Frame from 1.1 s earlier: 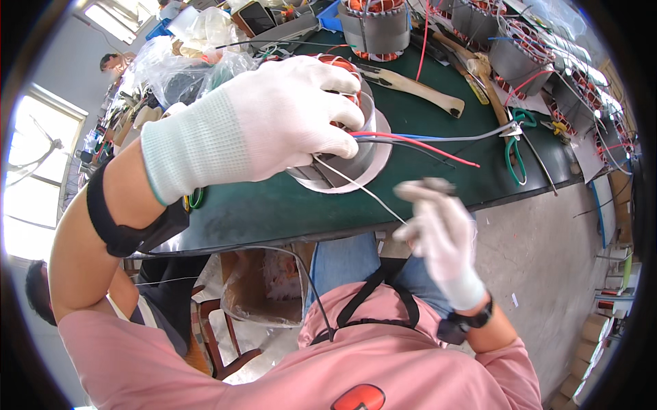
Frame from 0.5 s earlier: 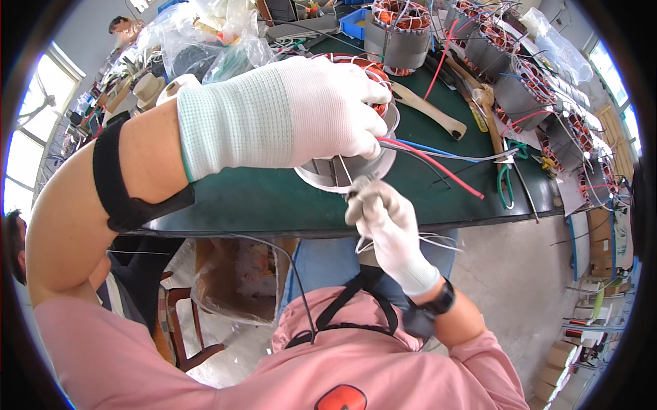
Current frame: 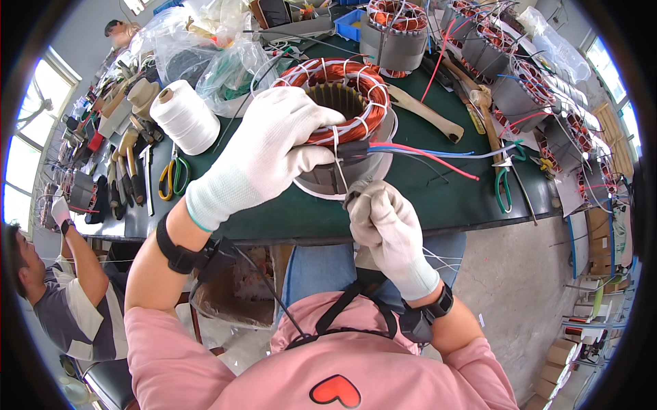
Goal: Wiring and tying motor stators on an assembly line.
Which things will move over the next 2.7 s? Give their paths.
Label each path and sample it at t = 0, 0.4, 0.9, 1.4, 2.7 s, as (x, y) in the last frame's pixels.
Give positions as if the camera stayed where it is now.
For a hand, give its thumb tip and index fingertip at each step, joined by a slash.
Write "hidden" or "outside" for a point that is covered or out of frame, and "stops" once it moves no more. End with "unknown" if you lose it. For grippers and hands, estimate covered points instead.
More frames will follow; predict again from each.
white binding string: (346, 188) (352, 185) (351, 186) (350, 190) (326, 153)
left hand: (331, 164)/(335, 119) (328, 172)/(329, 122) (327, 174)/(338, 125) (319, 167)/(331, 122) (316, 115)/(335, 90)
right hand: (381, 194)/(353, 197) (401, 192)/(371, 209) (368, 233)/(345, 237) (369, 244)/(357, 254) (366, 162)/(324, 180)

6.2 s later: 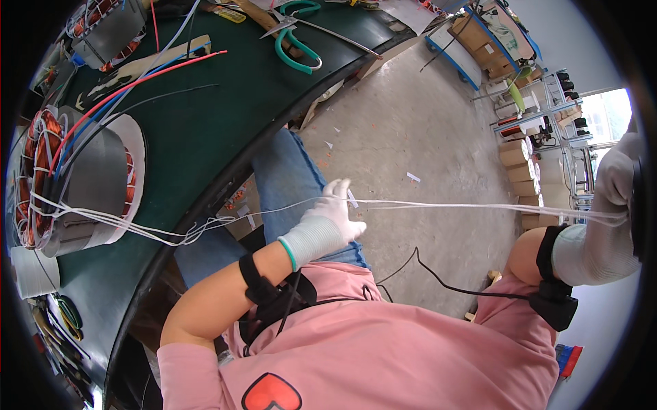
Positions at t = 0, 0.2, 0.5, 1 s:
white binding string: (308, 202) (309, 207) (270, 215) (274, 195)
left hand: (361, 228)/(347, 184) (416, 266)/(432, 222) (243, 272)/(248, 274) (105, 299)/(91, 288)

